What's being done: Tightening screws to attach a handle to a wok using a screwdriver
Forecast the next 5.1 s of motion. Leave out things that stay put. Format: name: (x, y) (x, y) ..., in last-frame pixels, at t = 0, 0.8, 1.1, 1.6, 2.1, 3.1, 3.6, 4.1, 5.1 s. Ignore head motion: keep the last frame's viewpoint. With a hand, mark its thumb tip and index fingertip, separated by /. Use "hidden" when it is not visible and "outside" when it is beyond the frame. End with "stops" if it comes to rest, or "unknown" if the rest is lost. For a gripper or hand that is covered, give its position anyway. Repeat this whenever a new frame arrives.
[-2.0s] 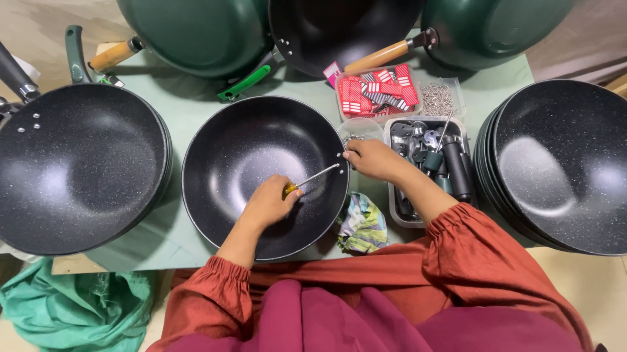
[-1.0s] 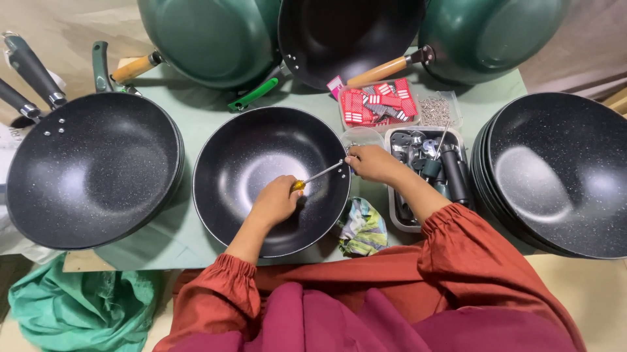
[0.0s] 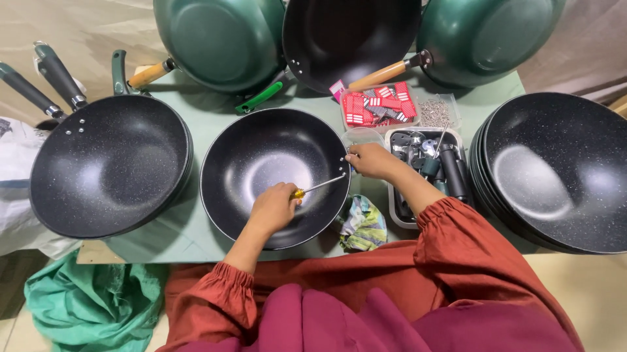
yellow-handled screwdriver: (310, 190) (311, 190) (311, 189) (311, 185) (311, 180) stops
left hand: (296, 202)/(295, 194) (300, 204)/(296, 196) (300, 201)/(295, 192) (299, 196)/(292, 185) (300, 189)/(292, 181) (298, 181)/(290, 178) (297, 179)/(290, 179) stops

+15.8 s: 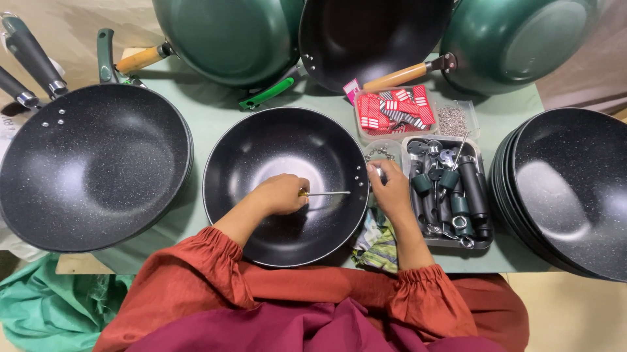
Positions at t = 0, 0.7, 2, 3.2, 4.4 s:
left hand: (304, 199)/(305, 191) (308, 191)/(308, 182) stops

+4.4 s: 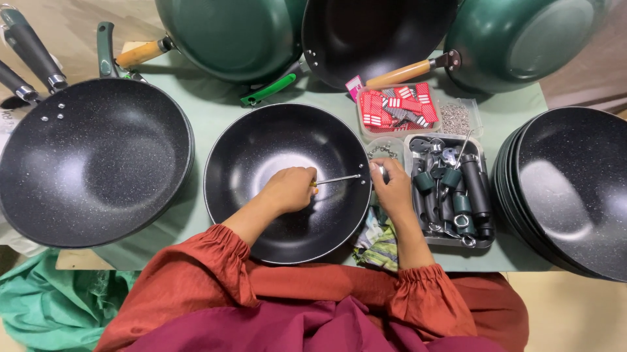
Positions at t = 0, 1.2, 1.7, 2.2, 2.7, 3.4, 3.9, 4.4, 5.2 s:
left hand: (313, 191)/(312, 181) (315, 196)/(314, 185) (314, 201)/(313, 189) (322, 200)/(322, 188) (315, 192)/(316, 184) (315, 199)/(315, 194) (314, 198)/(315, 194) (316, 199)/(315, 190) (316, 193)/(310, 185)

